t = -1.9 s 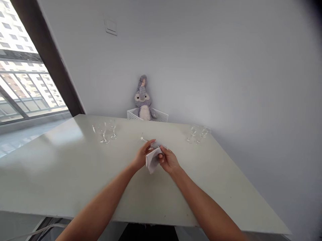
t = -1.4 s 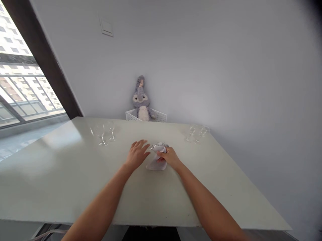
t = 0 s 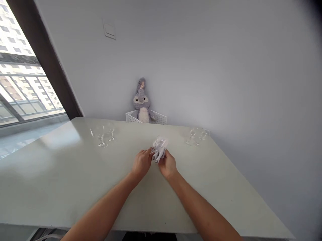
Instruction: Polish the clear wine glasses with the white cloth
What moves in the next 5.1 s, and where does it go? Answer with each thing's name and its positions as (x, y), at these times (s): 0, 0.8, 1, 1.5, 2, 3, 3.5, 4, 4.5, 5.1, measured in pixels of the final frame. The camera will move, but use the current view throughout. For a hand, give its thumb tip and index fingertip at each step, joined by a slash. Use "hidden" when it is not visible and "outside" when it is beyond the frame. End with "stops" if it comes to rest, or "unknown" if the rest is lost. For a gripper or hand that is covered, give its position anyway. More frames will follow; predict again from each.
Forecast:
white cloth: hidden (155, 149) (158, 159) (145, 155) (142, 171) (142, 171) (142, 171) (137, 169) (160, 162) (154, 171)
clear wine glass: (157, 149) (151, 148) (149, 150) (138, 148) (158, 155) (201, 139) (199, 141) stops
clear wine glass: (99, 136) (99, 136) (99, 136) (99, 136) (99, 136) (99, 136) (99, 136) (100, 137) (125, 136) (149, 152)
left hand: (152, 154)/(154, 150) (151, 149)/(149, 145) (151, 153)/(151, 144) (142, 144)/(138, 141) (160, 162)/(154, 146) (121, 145)/(118, 144) (94, 143)/(101, 138) (95, 140)/(102, 138) (120, 136)/(123, 137) (150, 150)/(152, 149)

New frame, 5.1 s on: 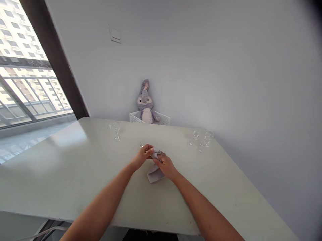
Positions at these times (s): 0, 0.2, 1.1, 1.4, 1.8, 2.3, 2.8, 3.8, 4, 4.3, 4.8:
white cloth: (156, 171) (157, 165) (154, 163) (156, 163) (160, 162) (158, 150) (163, 151) (145, 154) (143, 169) (150, 176) (150, 176)
clear wine glass: (152, 151) (152, 149) (153, 149) (157, 153) (157, 155) (155, 150) (162, 147) (135, 142) (133, 140) (154, 144) (192, 140)
left hand: (153, 149)/(154, 148) (155, 153)/(157, 146) (155, 152)/(157, 145) (152, 149)/(153, 145) (152, 156)/(153, 153) (151, 155)/(150, 157) (158, 153)/(158, 148) (138, 140)/(142, 141) (132, 137)/(132, 137) (158, 152)/(154, 142) (147, 146)/(144, 142)
right hand: (155, 158)/(153, 159) (160, 152)/(155, 152) (159, 153)/(156, 153) (156, 157)/(155, 157) (163, 160)/(161, 159) (157, 157)/(154, 150) (170, 146)/(162, 147) (146, 168)/(143, 157) (147, 170)/(143, 161) (156, 157)/(155, 154) (188, 145)/(187, 145)

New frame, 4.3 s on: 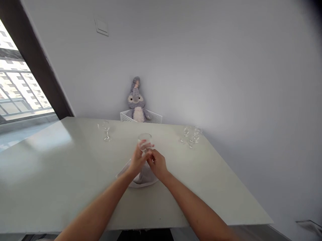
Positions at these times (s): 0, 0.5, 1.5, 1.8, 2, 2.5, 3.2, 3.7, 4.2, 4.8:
white cloth: (141, 177) (141, 177) (141, 177) (135, 171) (140, 170) (160, 160) (151, 165) (148, 168) (150, 164) (157, 159)
clear wine glass: (145, 143) (183, 138) (187, 139) stops
clear wine glass: (104, 131) (104, 131) (104, 131) (104, 131) (103, 130) (123, 129) (148, 151) (150, 156) (152, 155) (153, 154)
left hand: (149, 150)/(145, 141) (138, 145)/(136, 142) (111, 144)/(107, 144) unknown
right hand: (148, 156)/(146, 153) (179, 143)/(178, 143) (154, 166)/(152, 164) (132, 187)/(130, 180) (139, 178)/(137, 178) (166, 150)/(165, 154) (152, 160)/(149, 154) (150, 164)/(148, 161) (149, 165)/(148, 159) (162, 159)/(155, 154)

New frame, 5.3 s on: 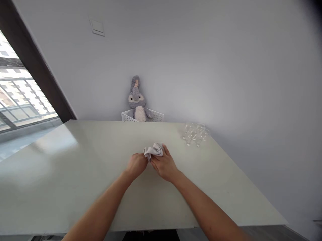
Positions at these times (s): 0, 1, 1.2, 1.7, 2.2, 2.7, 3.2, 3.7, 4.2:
white cloth: (154, 151) (157, 158) (158, 155) (160, 155) (150, 166) (155, 186) stops
clear wine glass: (152, 153) (160, 147) (151, 150) (144, 148) (137, 146) (157, 160) (199, 139) (197, 139) (195, 142)
left hand: (146, 158)/(146, 161) (154, 160)/(157, 151) (154, 155)/(153, 145) (144, 146)/(146, 142) (145, 148)/(138, 140) (162, 167)/(154, 148) (160, 164)/(157, 149) (157, 162)/(156, 149) (151, 156)/(151, 147)
right hand: (152, 163)/(146, 156) (156, 155)/(155, 151) (154, 159)/(153, 154) (160, 154)/(158, 155) (148, 163)/(147, 165) (154, 160)/(154, 157) (197, 142)/(195, 144) (197, 146)/(195, 147) (190, 158)/(192, 158)

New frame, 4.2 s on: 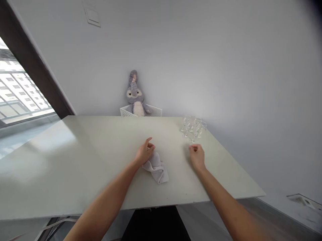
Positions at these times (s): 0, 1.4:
white cloth: (157, 169) (165, 138)
left hand: (154, 147)/(153, 139) (146, 139)/(144, 132)
right hand: (189, 148)/(190, 147) (164, 147)/(164, 140)

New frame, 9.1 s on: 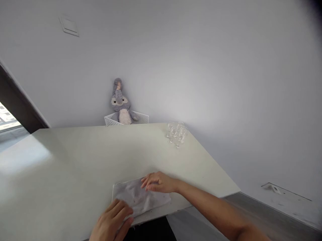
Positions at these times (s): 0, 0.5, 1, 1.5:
clear wine glass: (172, 135) (172, 135) (171, 136) (154, 136)
clear wine glass: (177, 139) (180, 138) (151, 144) (135, 148)
left hand: (131, 220)/(136, 218) (150, 173)/(151, 170) (140, 159)/(141, 159) (136, 156)/(132, 156)
right hand: (149, 190)/(147, 194) (179, 143)/(181, 141) (172, 144)/(175, 139) (166, 140)/(170, 133)

